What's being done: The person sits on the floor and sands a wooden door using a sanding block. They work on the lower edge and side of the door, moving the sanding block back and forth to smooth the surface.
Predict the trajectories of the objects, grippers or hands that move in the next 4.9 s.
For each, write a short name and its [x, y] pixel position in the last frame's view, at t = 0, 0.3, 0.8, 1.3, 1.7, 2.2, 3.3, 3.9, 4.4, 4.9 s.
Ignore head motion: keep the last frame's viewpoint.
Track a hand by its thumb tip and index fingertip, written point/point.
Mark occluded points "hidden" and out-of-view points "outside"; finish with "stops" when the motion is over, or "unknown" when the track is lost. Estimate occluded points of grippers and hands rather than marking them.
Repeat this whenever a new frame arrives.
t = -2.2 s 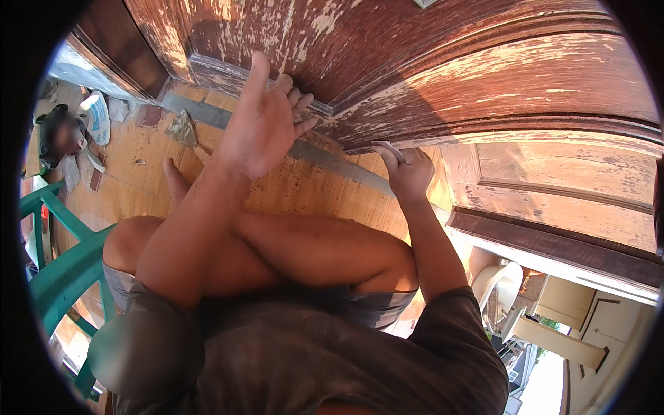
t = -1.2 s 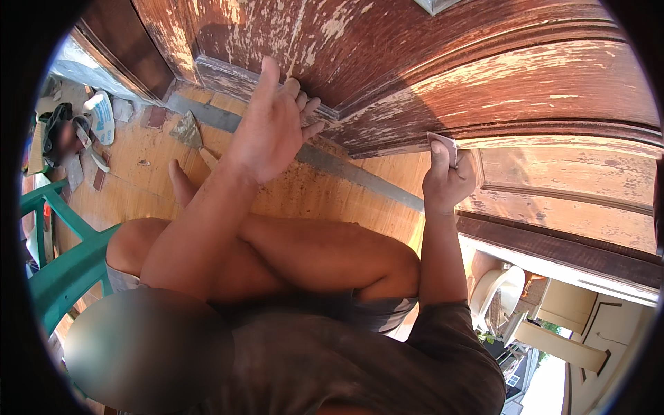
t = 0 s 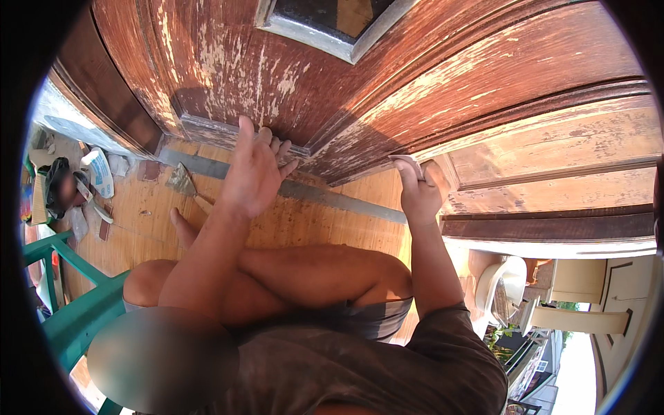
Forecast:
folded reddish-brown sandpaper: [408, 164] [404, 163] [429, 159] [427, 161] [475, 136] [532, 165] [564, 126] [538, 128] [337, 187] [340, 183]
right hand: [400, 154]/[418, 171] [405, 147]/[424, 158] [425, 147]/[449, 170] [424, 151]/[447, 174] [467, 127]/[474, 144] [541, 161]/[527, 150] [568, 116]/[554, 141] [532, 118]/[525, 138] [338, 181]/[343, 185] [332, 192]/[346, 199]

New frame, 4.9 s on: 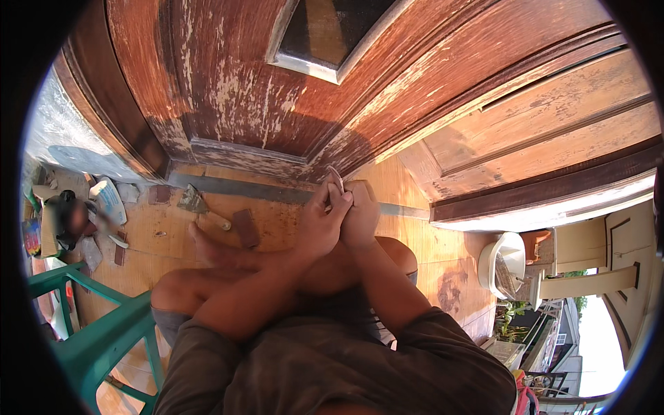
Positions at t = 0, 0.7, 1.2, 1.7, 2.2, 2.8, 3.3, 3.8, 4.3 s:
folded reddish-brown sandpaper: [336, 181] [329, 189] [325, 210] [343, 206] [335, 188] [330, 193] stops
left hand: [345, 192]/[336, 178] [320, 164]/[324, 166] [315, 196]/[318, 193] [335, 205]/[339, 205] [268, 164]/[259, 167] [267, 151]/[261, 158] [272, 153]/[265, 159] stops
right hand: [331, 189]/[343, 193] [437, 140]/[430, 135] [381, 166]/[379, 164] [350, 209]/[345, 198] [328, 186]/[335, 180] [324, 191]/[332, 184] [325, 190]/[335, 187] [326, 192]/[338, 193] [326, 192]/[336, 194]

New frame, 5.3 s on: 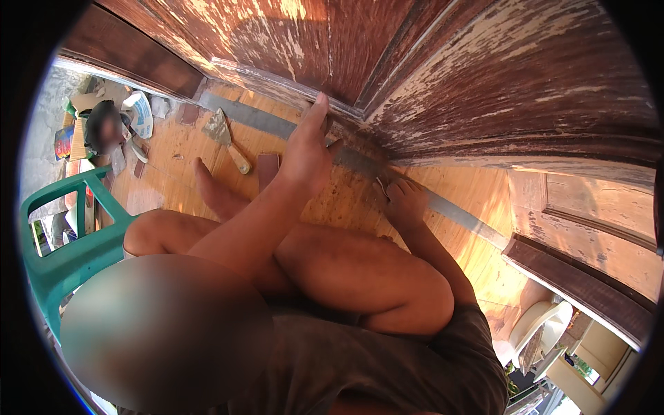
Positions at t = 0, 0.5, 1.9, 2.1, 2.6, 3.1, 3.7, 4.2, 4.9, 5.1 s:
folded reddish-brown sandpaper: [383, 189] [397, 168] [408, 169] [417, 166] [428, 165] [408, 166] [441, 167] [409, 170] [412, 170] [478, 171]
right hand: [380, 180]/[393, 191] [390, 162]/[403, 161] [405, 161]/[414, 158] [404, 166]/[412, 164] [405, 164]/[415, 157] [405, 164]/[413, 165] [409, 160]/[415, 163] [406, 165]/[414, 161] [411, 162]/[418, 163] [449, 159]/[454, 169]

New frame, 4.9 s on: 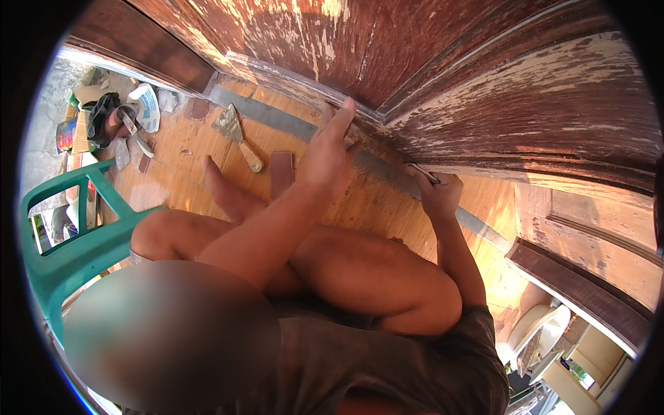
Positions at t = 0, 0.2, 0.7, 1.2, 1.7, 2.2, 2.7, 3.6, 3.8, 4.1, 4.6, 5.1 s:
folded reddish-brown sandpaper: [424, 173] [491, 179] [464, 174] [446, 179] [487, 212] [416, 169] [550, 143] [536, 148] [529, 145] [523, 147] [473, 154] [403, 159]
right hand: [424, 166]/[431, 167] [463, 166]/[468, 175] [442, 169]/[460, 180] [437, 175]/[456, 185] [480, 223]/[485, 218] [431, 221]/[446, 198] [482, 200]/[482, 186] [483, 213]/[480, 197] [480, 213]/[477, 196] [481, 215]/[479, 199] [493, 226]/[489, 209] [500, 230]/[495, 210]

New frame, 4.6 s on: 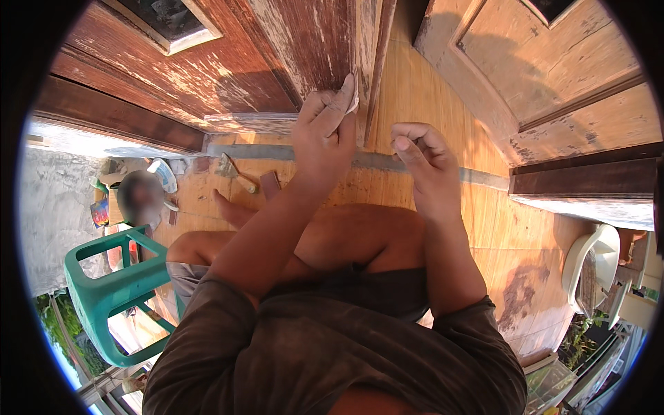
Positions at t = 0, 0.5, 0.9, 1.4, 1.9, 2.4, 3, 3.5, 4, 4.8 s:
folded reddish-brown sandpaper: [353, 100] [354, 142] [369, 173] [333, 143] [343, 48] [371, 51] outside outside outside outside
left hand: [343, 111]/[353, 81] [347, 153]/[355, 137] [361, 177]/[362, 171] [330, 153]/[325, 145] [339, 65]/[330, 55] [366, 76]/[361, 41] [365, 23]/outside outside unknown
right hand: [397, 139]/[392, 131] [403, 138]/[396, 128] [403, 131]/[396, 124] [404, 126]/[399, 121] [398, 126]/[395, 124] [398, 126]/[393, 126] [408, 72]/[401, 64] [356, 56]/[372, 45] [382, 56]/[374, 56] [410, 56]/[373, 56]

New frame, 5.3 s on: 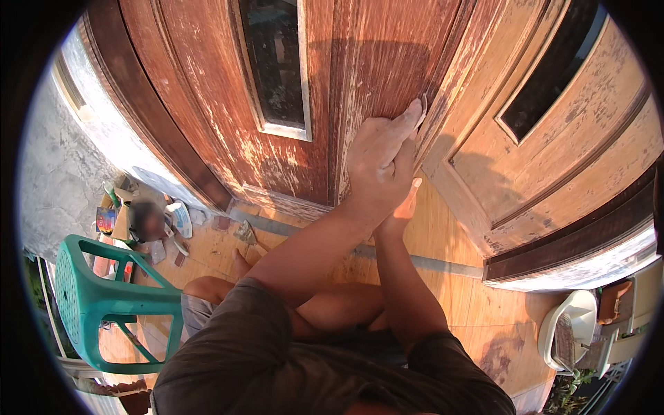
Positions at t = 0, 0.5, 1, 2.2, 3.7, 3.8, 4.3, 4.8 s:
folded reddish-brown sandpaper: [421, 109] [397, 163] [392, 179] [410, 173] [378, 224] [356, 244] [386, 212] [381, 212]
left hand: [414, 120]/[425, 94] [396, 166]/[406, 146] [386, 183]/[395, 165] [396, 192]/[398, 179] [370, 235]/[373, 226] [357, 239]/[360, 232] [377, 222]/[377, 210] [376, 221]/[378, 208]
right hand: [419, 181]/[393, 180] [422, 182]/[395, 171] [432, 187]/[408, 164] [424, 192]/[412, 168] [438, 183]/[438, 171] [438, 184]/[441, 173] [436, 183]/[434, 168] [436, 183]/[434, 169]

